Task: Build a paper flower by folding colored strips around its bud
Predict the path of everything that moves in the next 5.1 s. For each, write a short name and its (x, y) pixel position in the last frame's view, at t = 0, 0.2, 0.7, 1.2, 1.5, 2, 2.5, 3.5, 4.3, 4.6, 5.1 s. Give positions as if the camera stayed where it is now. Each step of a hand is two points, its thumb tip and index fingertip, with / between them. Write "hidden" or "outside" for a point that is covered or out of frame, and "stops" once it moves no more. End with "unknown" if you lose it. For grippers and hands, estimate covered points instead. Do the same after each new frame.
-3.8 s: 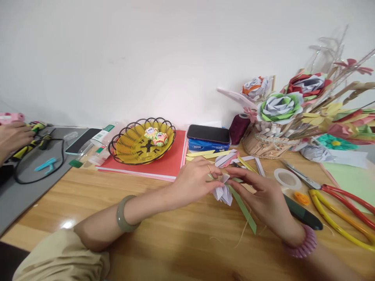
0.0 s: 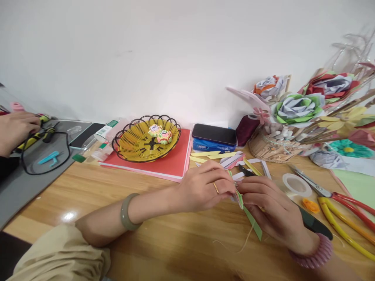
white paper flower with green and pink folded strips: (237, 197) (236, 198) (233, 196) (235, 203) (237, 203) (237, 205) (229, 208) (226, 205) stops
left hand: (235, 191)/(235, 191) (233, 190)/(232, 192) (231, 190)/(225, 186) (236, 190)/(228, 186) (232, 184)/(229, 186) (237, 204)/(228, 194) (230, 204)/(223, 196) (222, 197)/(218, 190) (220, 196)/(218, 190) (222, 199)/(223, 191) (225, 201)/(224, 193)
right hand: (247, 197)/(239, 206) (243, 199)/(236, 204) (234, 193)/(235, 192) (233, 194)/(236, 193) (232, 194)/(236, 193) (229, 195)/(232, 193) (225, 199)/(228, 200) (223, 195)/(226, 199) (222, 195)/(228, 199) (224, 197)/(223, 198) (226, 199)/(221, 200)

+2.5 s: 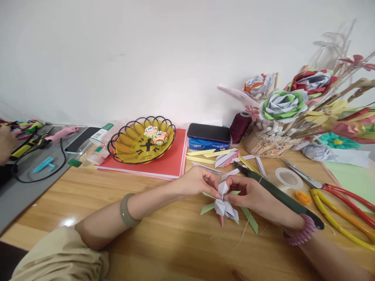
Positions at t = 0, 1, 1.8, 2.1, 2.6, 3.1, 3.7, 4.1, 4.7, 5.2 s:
white paper flower with green and pink folded strips: (224, 204) (222, 201) stops
left hand: (225, 200)/(219, 192) (218, 193)/(213, 188) (216, 193)/(214, 187) (218, 196)/(219, 188) (221, 197)/(219, 189) (225, 198)/(217, 182) (224, 193)/(215, 180) (223, 199)/(218, 186) (220, 195)/(218, 189) (215, 191)/(212, 188)

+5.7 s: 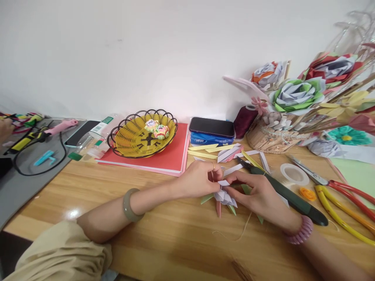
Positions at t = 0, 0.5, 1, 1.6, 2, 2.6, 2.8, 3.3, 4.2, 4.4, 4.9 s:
white paper flower with green and pink folded strips: (224, 195) (226, 191) (234, 187) (234, 163) (231, 165) (228, 171) (227, 171) (227, 171) (226, 166) (227, 165) (235, 168)
left hand: (219, 187)/(218, 185) (223, 183)/(223, 182) (223, 162)/(224, 164) (226, 167)/(225, 164) (224, 173)/(229, 177) (231, 171)/(234, 167) (229, 167)/(229, 165) (228, 162)/(224, 165) (218, 151)/(224, 156) (219, 153)/(230, 158) (213, 149)/(213, 155)
right hand: (223, 186)/(224, 190) (228, 184)/(226, 185) (240, 179)/(235, 179) (239, 171)/(242, 174) (236, 177)/(240, 175) (231, 177)/(234, 186) (231, 176)/(236, 186) (232, 176)/(237, 186) (255, 168)/(251, 172) (231, 187)/(232, 153) (231, 178)/(233, 156)

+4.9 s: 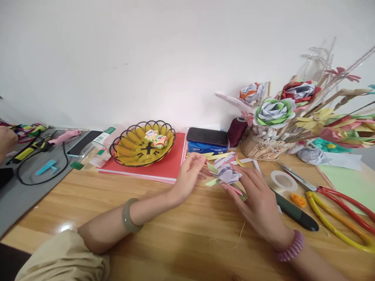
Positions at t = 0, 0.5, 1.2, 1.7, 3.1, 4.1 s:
white paper flower with green and pink folded strips: (228, 175) (220, 179) (220, 183) (219, 177) (227, 187) (230, 190)
left hand: (207, 157)/(208, 163) (227, 190)/(231, 170) (230, 199)/(236, 174) (224, 189)/(221, 148) (226, 189)/(228, 185) (227, 191)/(229, 187)
right hand: (225, 185)/(226, 164) (230, 188)/(225, 169) (231, 187)/(224, 182) (243, 174)/(241, 164) (230, 193)/(226, 189) (231, 193)/(230, 196)

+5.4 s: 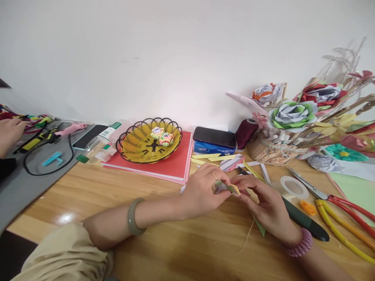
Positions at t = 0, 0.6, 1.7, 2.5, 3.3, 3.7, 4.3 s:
white paper flower with green and pink folded strips: (230, 190) (228, 191) (228, 205) (230, 203) (227, 201) stops
left hand: (230, 188)/(229, 187) (230, 189)/(235, 189) (230, 185)/(229, 188) (232, 197)/(226, 190) (226, 194)/(224, 188) (225, 192)/(221, 188) (218, 191)/(220, 194)
right hand: (235, 192)/(236, 192) (235, 191)/(237, 194) (234, 192)/(235, 194) (230, 195)/(230, 192) (226, 191)/(230, 191) (225, 190)/(228, 190) (229, 191)/(231, 196)

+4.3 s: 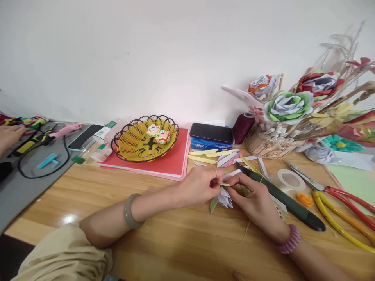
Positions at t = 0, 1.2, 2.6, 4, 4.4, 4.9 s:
white paper flower with green and pink folded strips: (223, 196) (226, 175) (226, 176) (226, 183) (227, 188) (233, 188)
left hand: (216, 186)/(217, 189) (226, 175)/(224, 176) (223, 167)/(215, 169) (222, 169)/(217, 164) (229, 180)/(230, 175) (229, 183)/(235, 178)
right hand: (226, 186)/(229, 191) (232, 177)/(231, 182) (234, 179)/(237, 186) (233, 177)/(227, 172) (232, 180)/(227, 175) (237, 187)/(232, 179)

